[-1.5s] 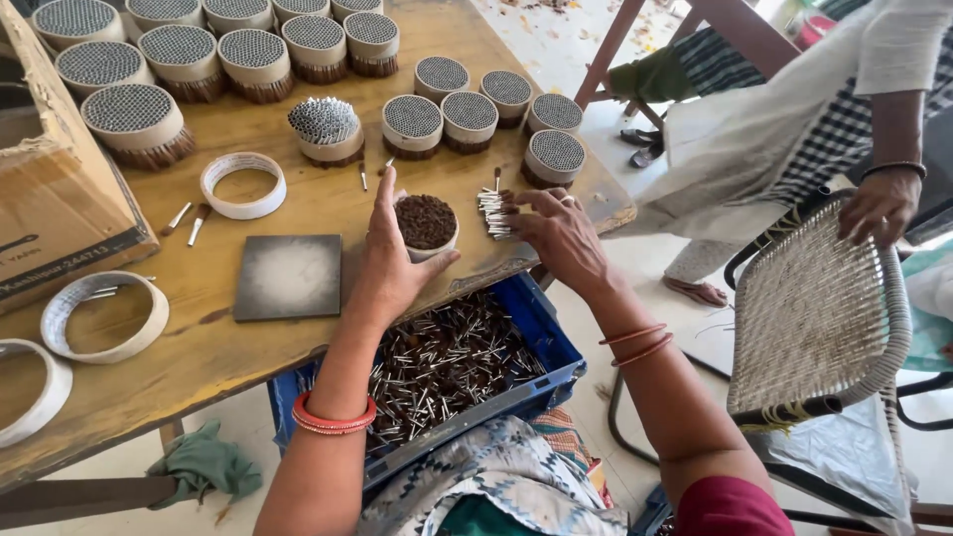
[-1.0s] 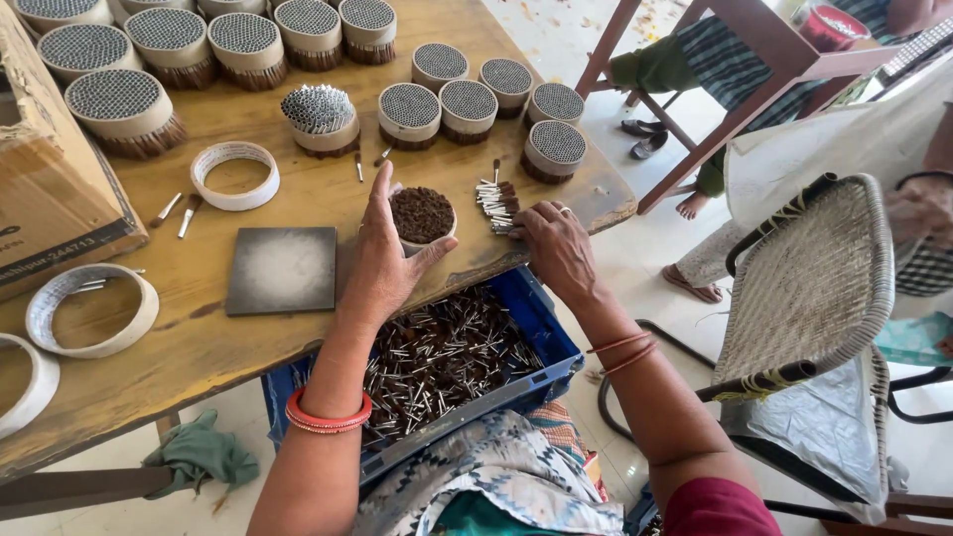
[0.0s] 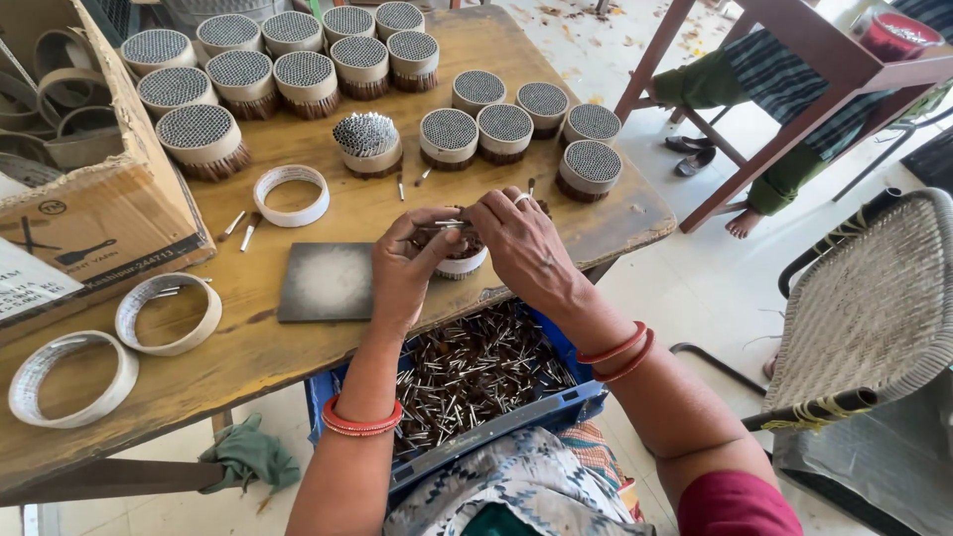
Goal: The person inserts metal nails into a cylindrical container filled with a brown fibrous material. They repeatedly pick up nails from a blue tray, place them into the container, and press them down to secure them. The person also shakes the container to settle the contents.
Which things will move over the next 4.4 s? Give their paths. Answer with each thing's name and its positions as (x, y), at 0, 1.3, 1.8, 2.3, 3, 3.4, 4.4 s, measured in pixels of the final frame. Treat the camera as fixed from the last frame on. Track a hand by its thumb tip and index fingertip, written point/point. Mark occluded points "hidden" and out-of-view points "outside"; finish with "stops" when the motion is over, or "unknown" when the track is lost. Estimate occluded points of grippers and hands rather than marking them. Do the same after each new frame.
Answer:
small bunch of metal-tipped bristle tufts: (451, 223) (504, 257) (506, 257) (487, 254) (509, 272) (472, 267) (477, 263)
left hand: (459, 237)/(453, 213) (489, 283)/(467, 204) (496, 287)/(472, 206) (491, 269)/(483, 252) (493, 278)/(444, 197) (494, 289)/(460, 201) (500, 289)/(457, 204)
right hand: (484, 234)/(471, 215) (509, 254)/(500, 249) (512, 254)/(500, 246) (498, 257)/(488, 241) (529, 265)/(506, 259) (501, 270)/(475, 265) (502, 259)/(481, 255)

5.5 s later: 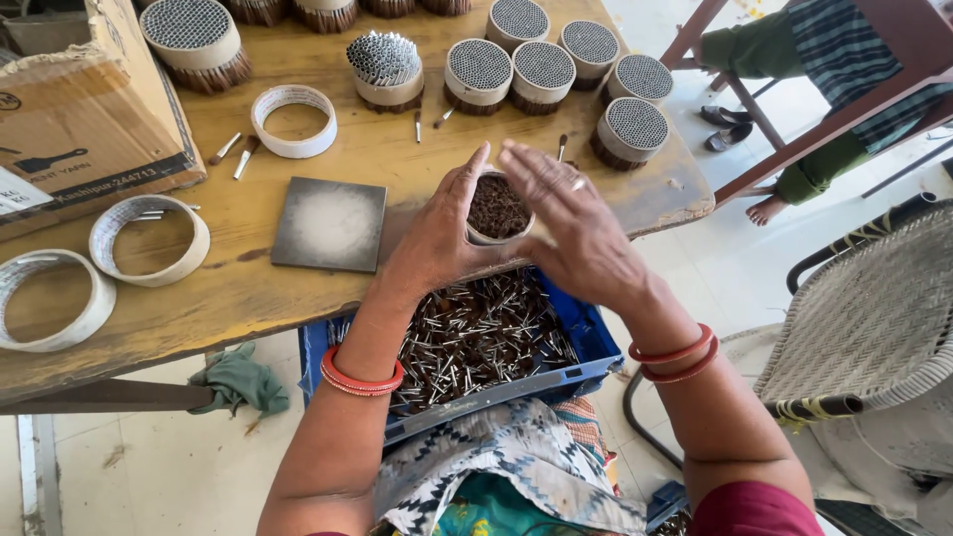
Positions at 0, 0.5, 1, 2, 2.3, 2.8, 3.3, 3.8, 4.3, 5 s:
white ring packed with brown bristle tufts: (497, 208) (472, 188) (479, 206) (484, 217) (482, 219) (466, 199) (461, 208) (454, 217) (480, 214) (479, 223)
left hand: (522, 258)/(480, 145) (511, 231)/(440, 135) (513, 247)/(445, 130) (491, 253)/(435, 139) (481, 231)/(460, 177) (488, 243)/(425, 145) (489, 254)/(433, 140) (480, 242)/(403, 133) (479, 246)/(445, 156) (476, 264)/(454, 179)
right hand: (499, 249)/(496, 169) (504, 220)/(519, 132) (505, 225)/(505, 197) (501, 222)/(493, 144) (499, 243)/(484, 171) (491, 218)/(485, 156) (455, 258)/(462, 142) (443, 274)/(445, 158) (493, 244)/(486, 149) (484, 271)/(485, 173)

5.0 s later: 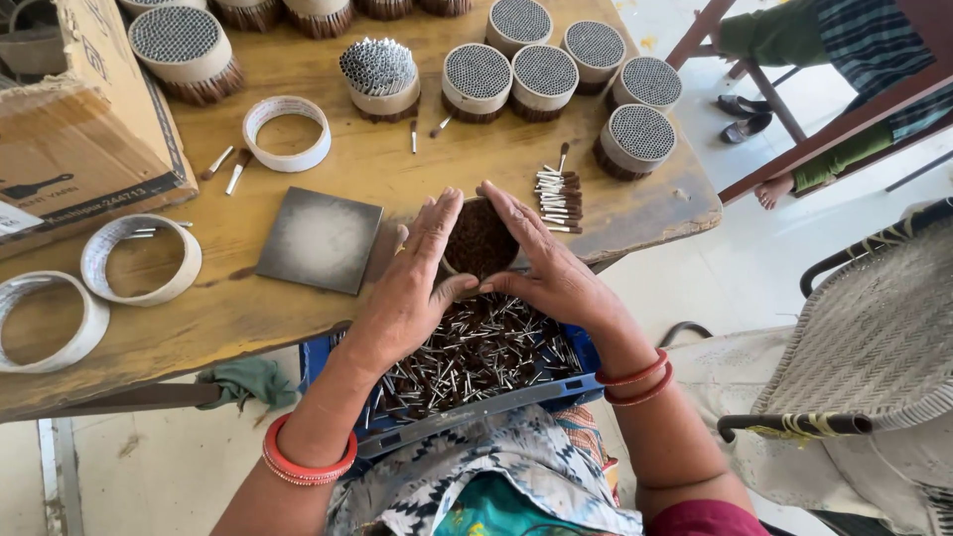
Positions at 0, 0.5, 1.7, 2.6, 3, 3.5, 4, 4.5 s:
white ring packed with brown bristle tufts: (479, 241) (457, 229) (450, 234) (460, 226) (455, 230) (451, 218) (431, 217) (430, 222)
left hand: (477, 283)/(453, 194) (487, 267)/(442, 171) (490, 278)/(407, 151) (459, 258)/(431, 178) (449, 267)/(423, 175) (429, 251)/(434, 178) (405, 264)/(410, 175) (418, 257)/(420, 186)
right hand: (485, 291)/(487, 189) (491, 270)/(471, 207) (444, 284)/(456, 162) (477, 267)/(465, 174) (465, 274)/(466, 177) (464, 260)/(455, 171) (448, 255)/(421, 167) (447, 247)/(429, 176)

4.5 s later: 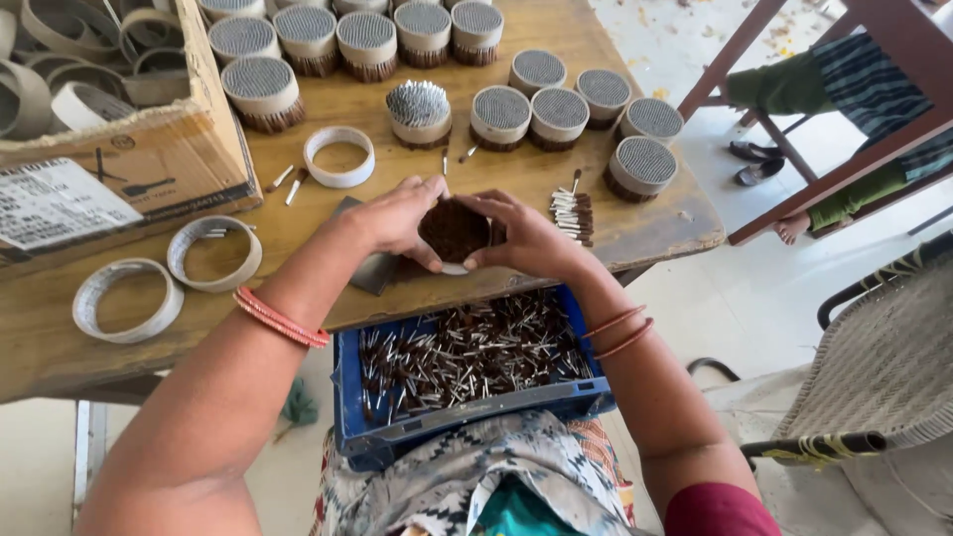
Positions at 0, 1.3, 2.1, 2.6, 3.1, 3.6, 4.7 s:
white ring packed with brown bristle tufts: (454, 234) (452, 257) (349, 240) (368, 265) (373, 252) (359, 272) (354, 209)
left hand: (439, 268)/(446, 195) (445, 207)/(451, 207) (384, 267)/(331, 201) (400, 298)/(355, 225) (409, 285)/(339, 211) (394, 284)/(329, 208) (441, 268)/(336, 166)
right hand: (470, 261)/(457, 188) (464, 308)/(455, 203) (422, 391)/(392, 328) (442, 284)/(445, 252) (460, 307)/(475, 263) (466, 302)/(478, 264) (480, 293)/(488, 264)

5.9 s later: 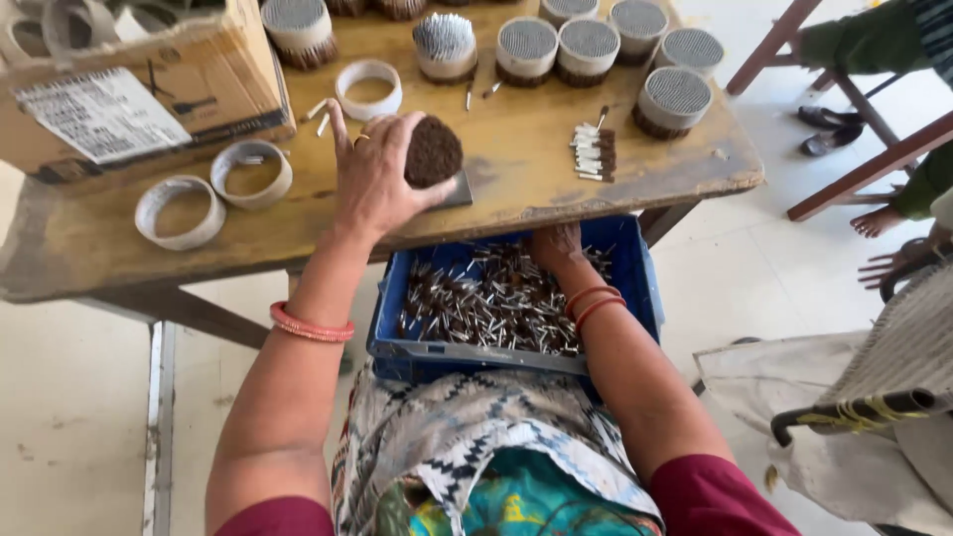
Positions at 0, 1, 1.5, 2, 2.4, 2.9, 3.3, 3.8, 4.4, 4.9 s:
white ring packed with brown bristle tufts: (429, 155) (424, 149) (424, 150) (423, 138) (434, 154) (427, 153) (391, 83) (436, 145) (429, 156) (423, 118)
left hand: (457, 178)/(411, 102) (457, 179)/(410, 107) (452, 180)/(390, 106) (451, 167)/(404, 114) (461, 179)/(420, 109) (455, 178)/(390, 106) (452, 132)/(391, 61) (464, 179)/(412, 106) (457, 176)/(393, 108) (455, 147)/(404, 93)

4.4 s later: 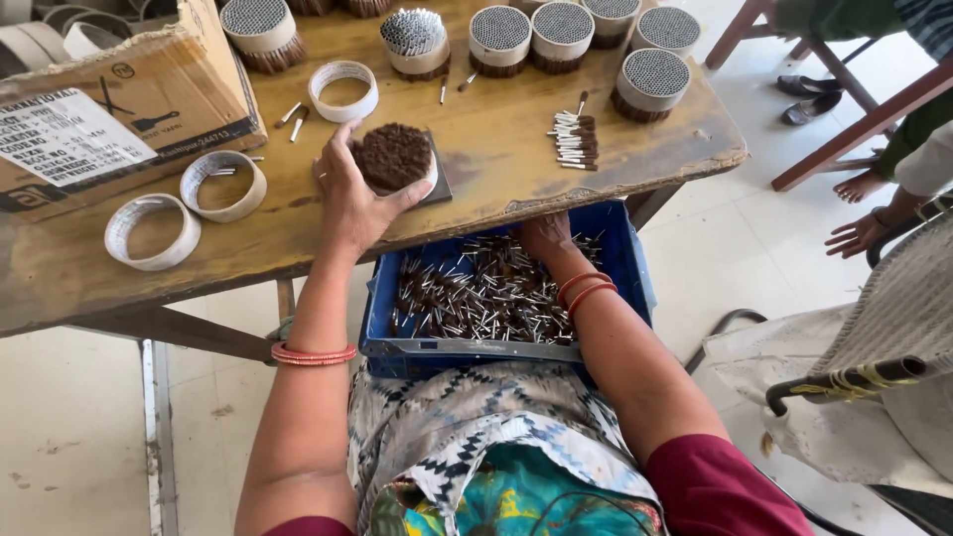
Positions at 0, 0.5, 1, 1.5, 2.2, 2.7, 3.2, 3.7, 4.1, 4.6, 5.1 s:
white ring packed with brown bristle tufts: (396, 161) (387, 122) (388, 122) (399, 151) (401, 153) (390, 140) (393, 125) (403, 143) (382, 138) (381, 123) (388, 123)
left hand: (426, 180)/(354, 113) (423, 149)/(365, 97) (429, 161)/(363, 79) (434, 183)/(374, 110) (434, 186)/(373, 115) (425, 173)/(352, 104) (415, 146)/(357, 90) (439, 173)/(382, 96) (417, 172)/(346, 109) (410, 143)/(340, 89) (433, 156)/(363, 73)

